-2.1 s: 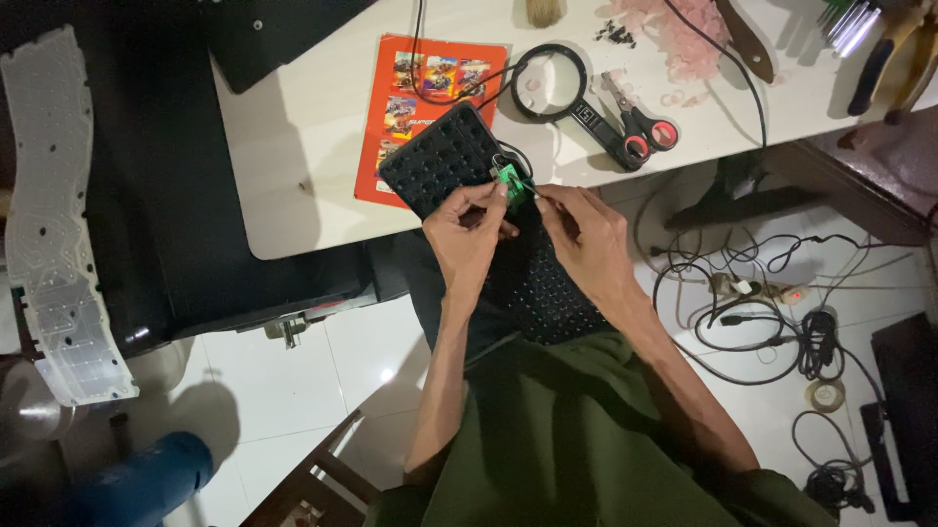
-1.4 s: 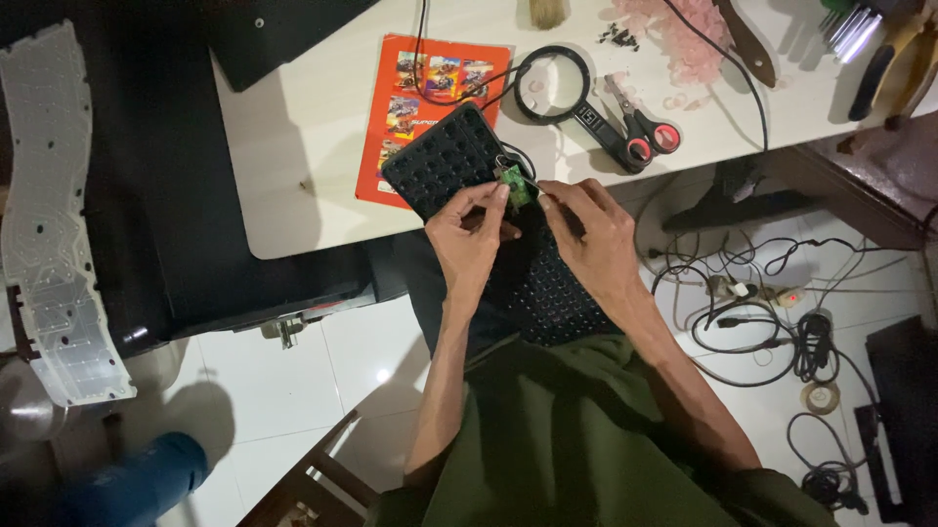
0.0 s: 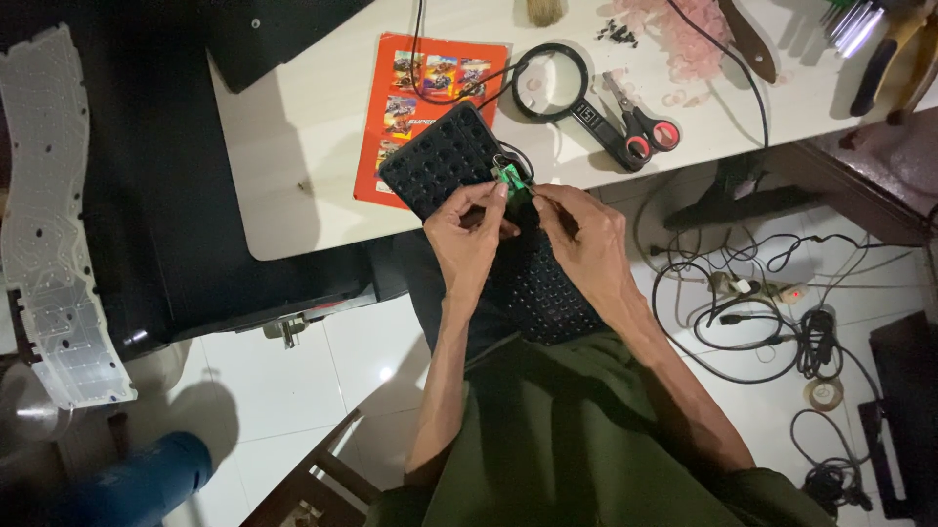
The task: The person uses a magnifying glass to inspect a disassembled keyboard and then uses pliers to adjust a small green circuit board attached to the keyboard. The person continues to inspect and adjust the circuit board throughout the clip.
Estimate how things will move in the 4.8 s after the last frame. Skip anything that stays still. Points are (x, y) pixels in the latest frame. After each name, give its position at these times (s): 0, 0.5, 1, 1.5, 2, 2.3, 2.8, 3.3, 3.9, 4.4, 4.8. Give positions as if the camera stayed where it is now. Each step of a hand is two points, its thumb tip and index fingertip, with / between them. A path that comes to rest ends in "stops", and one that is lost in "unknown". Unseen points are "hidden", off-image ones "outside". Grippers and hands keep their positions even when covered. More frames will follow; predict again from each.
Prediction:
black magnifying glass: (572, 101) (572, 101) (572, 101) (572, 101) (570, 100) (573, 85) (600, 30) (548, 218) (557, 252) stops
right hand: (541, 201)/(534, 191) (539, 200)/(533, 192) (541, 200)/(533, 192) (548, 198)/(547, 189) (575, 133)/(599, 118) (584, 111)/(605, 110) (616, 63)/(622, 67) (582, 226)/(595, 202) (599, 254)/(611, 225) (592, 256)/(606, 229) (592, 257)/(601, 232)

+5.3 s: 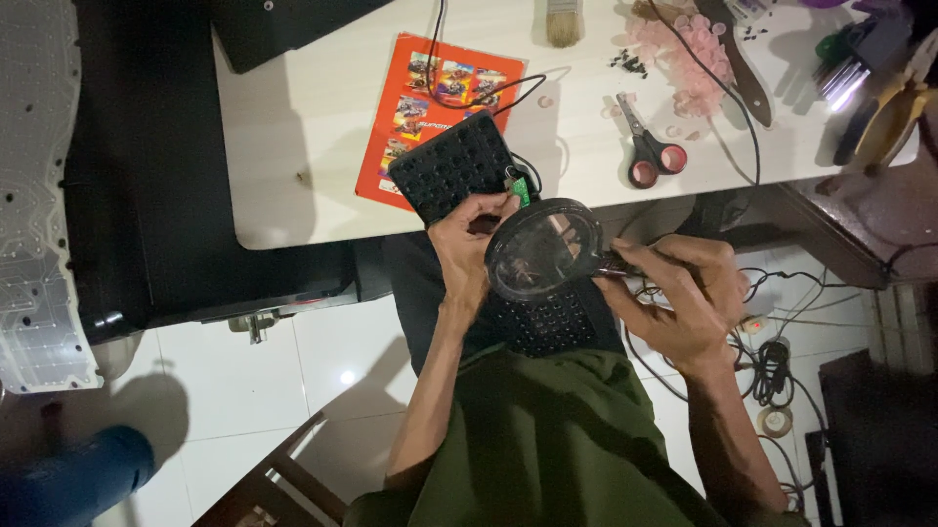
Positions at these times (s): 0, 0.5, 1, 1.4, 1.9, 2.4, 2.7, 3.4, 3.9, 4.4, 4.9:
left hand: (519, 202)/(510, 196) (515, 199)/(506, 194) (514, 196)/(507, 193) (512, 196)/(503, 190) (515, 195)/(505, 188) (511, 195)/(503, 188) stops

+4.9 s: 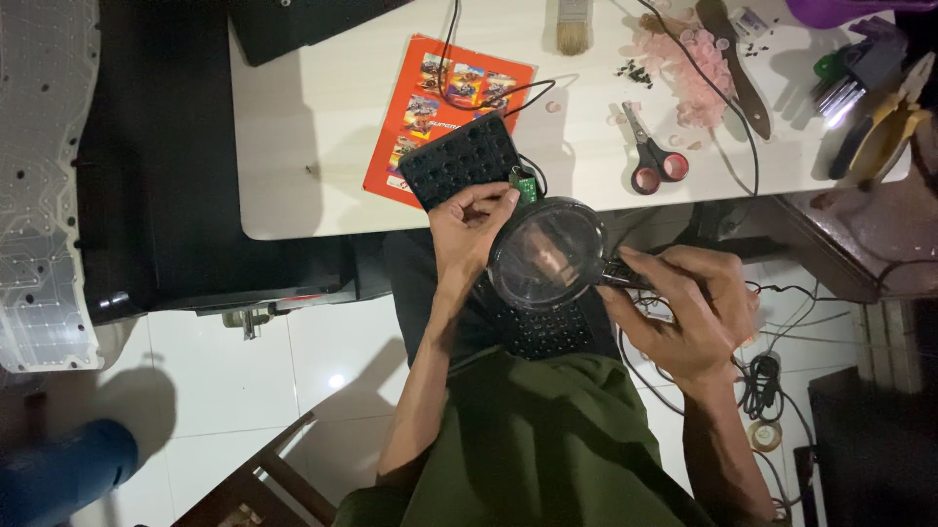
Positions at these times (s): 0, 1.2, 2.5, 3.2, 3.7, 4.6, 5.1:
small green circuit board: (526, 189) (525, 197) (526, 201) (523, 210) (524, 205) stops
black magnifying glass: (577, 262) (577, 264) (593, 136) stops
small thin screwdriver: hidden hidden (550, 182) (531, 190) (513, 196) (521, 193) (538, 182)
right hand: (608, 272)/(626, 252) (604, 277)/(628, 254) (539, 186)/(543, 175) (523, 173)/(536, 188) (534, 179)/(532, 181) (528, 180)/(533, 181) (526, 177)/(538, 178)

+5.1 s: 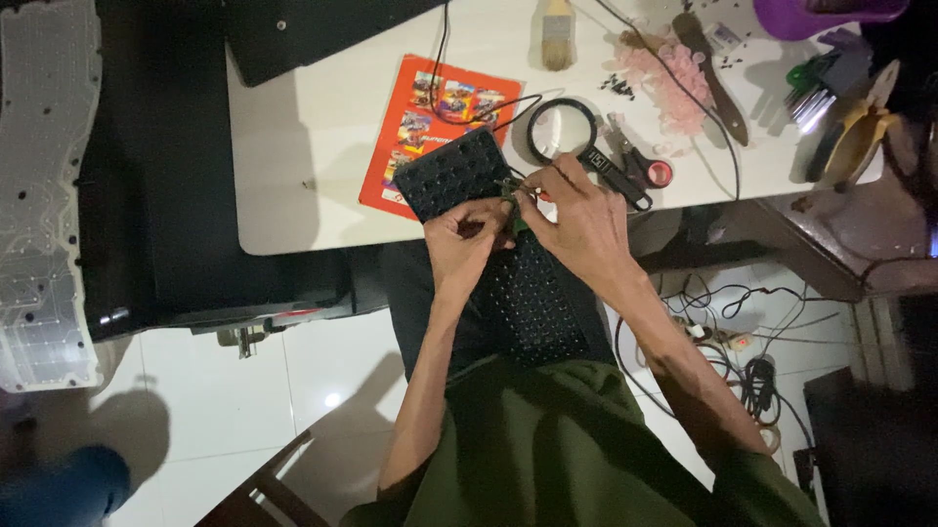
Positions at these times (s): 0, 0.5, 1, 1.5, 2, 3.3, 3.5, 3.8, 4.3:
red and black scissors: (635, 158) (637, 159) (638, 159) (647, 162) (660, 145) (569, 219) stops
small thin screwdriver: (531, 189) (598, 121) (638, 98) stops
right hand: (519, 189)/(531, 190) (600, 129)/(592, 118) (643, 174)/(650, 165) (648, 187)/(656, 160) (675, 172)/(672, 150) (578, 243)/(569, 211) stops

